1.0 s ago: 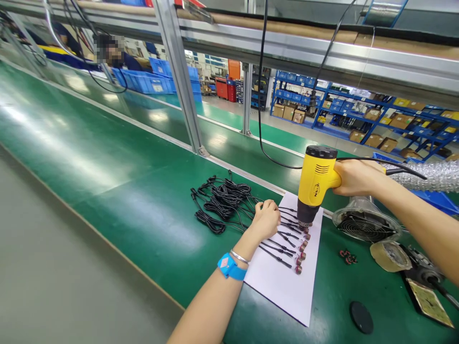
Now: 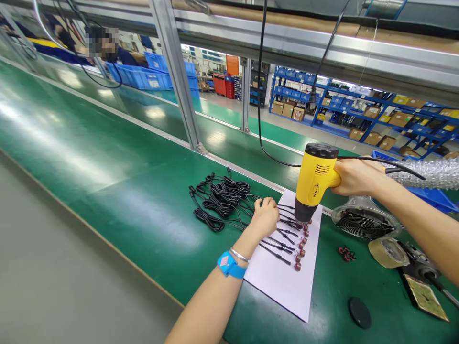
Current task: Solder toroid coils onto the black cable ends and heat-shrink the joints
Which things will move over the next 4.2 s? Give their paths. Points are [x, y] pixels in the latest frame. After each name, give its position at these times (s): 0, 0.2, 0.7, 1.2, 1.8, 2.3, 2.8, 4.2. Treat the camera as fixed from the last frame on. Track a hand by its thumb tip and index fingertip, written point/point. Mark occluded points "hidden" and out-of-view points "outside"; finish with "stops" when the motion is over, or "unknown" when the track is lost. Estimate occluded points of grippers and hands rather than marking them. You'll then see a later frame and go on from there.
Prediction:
yellow heat gun: [317, 176] [316, 178] [314, 178] [315, 180] [312, 183] [311, 186] [310, 188] [306, 198]
left hand: [274, 218]/[278, 219] [275, 216]/[278, 220] [275, 225]/[277, 228] [272, 227]/[275, 232] [272, 227]/[271, 229] [274, 245]/[276, 249] [270, 234]/[273, 238] [258, 192]/[257, 196]
right hand: [334, 185]/[333, 178] [333, 188]/[332, 180] [331, 188]/[330, 180] [333, 189]/[332, 180] [330, 192]/[330, 185] [328, 195]/[329, 189] [327, 198]/[323, 190] [324, 207]/[318, 199]

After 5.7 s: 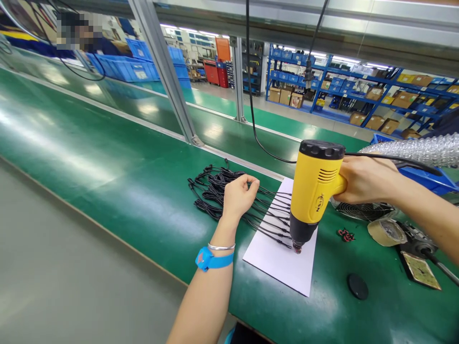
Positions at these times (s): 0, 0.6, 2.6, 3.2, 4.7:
yellow heat gun: [316, 183] [315, 182] hidden [318, 156] hidden

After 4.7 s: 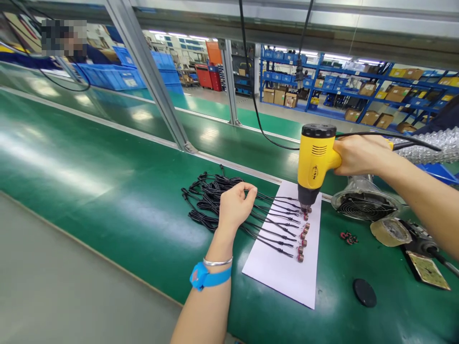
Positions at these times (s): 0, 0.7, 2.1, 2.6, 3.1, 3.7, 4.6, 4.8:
yellow heat gun: hidden [315, 180] outside outside outside stops
black cable bundle with toroid coils: [214, 198] [214, 198] [214, 198] [214, 198] [216, 202] [195, 183] [196, 99] [196, 126]
left hand: [254, 189]/[254, 193] [255, 190]/[254, 194] [256, 187]/[259, 194] [240, 185]/[246, 190] [196, 222]/[199, 220] [199, 194]/[211, 177] [167, 90]/[191, 82] [180, 122]/[197, 115]

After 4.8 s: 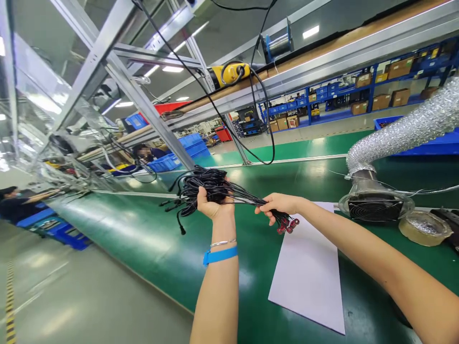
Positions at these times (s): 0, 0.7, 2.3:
black cable bundle with toroid coils: [208, 187] [275, 178] [258, 180]
left hand: [201, 186]/[210, 177] [264, 186]/[260, 186] [268, 202]/[268, 201]
right hand: [256, 212]/[257, 215] [300, 185]/[302, 180] [255, 165]/[257, 164]

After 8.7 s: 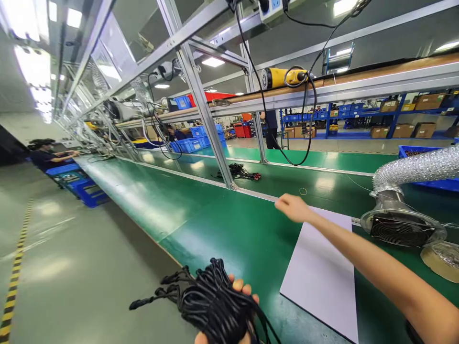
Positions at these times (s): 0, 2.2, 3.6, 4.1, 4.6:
black cable bundle with bare ends: [215, 304] [229, 245] [258, 234] stops
left hand: [191, 336]/[224, 280] [241, 254]/[235, 247] [407, 340]/[415, 332] [403, 338]/[414, 332] outside
right hand: [273, 207]/[274, 207] outside/[388, 343] [429, 343]/[418, 334] outside/[420, 330] unknown

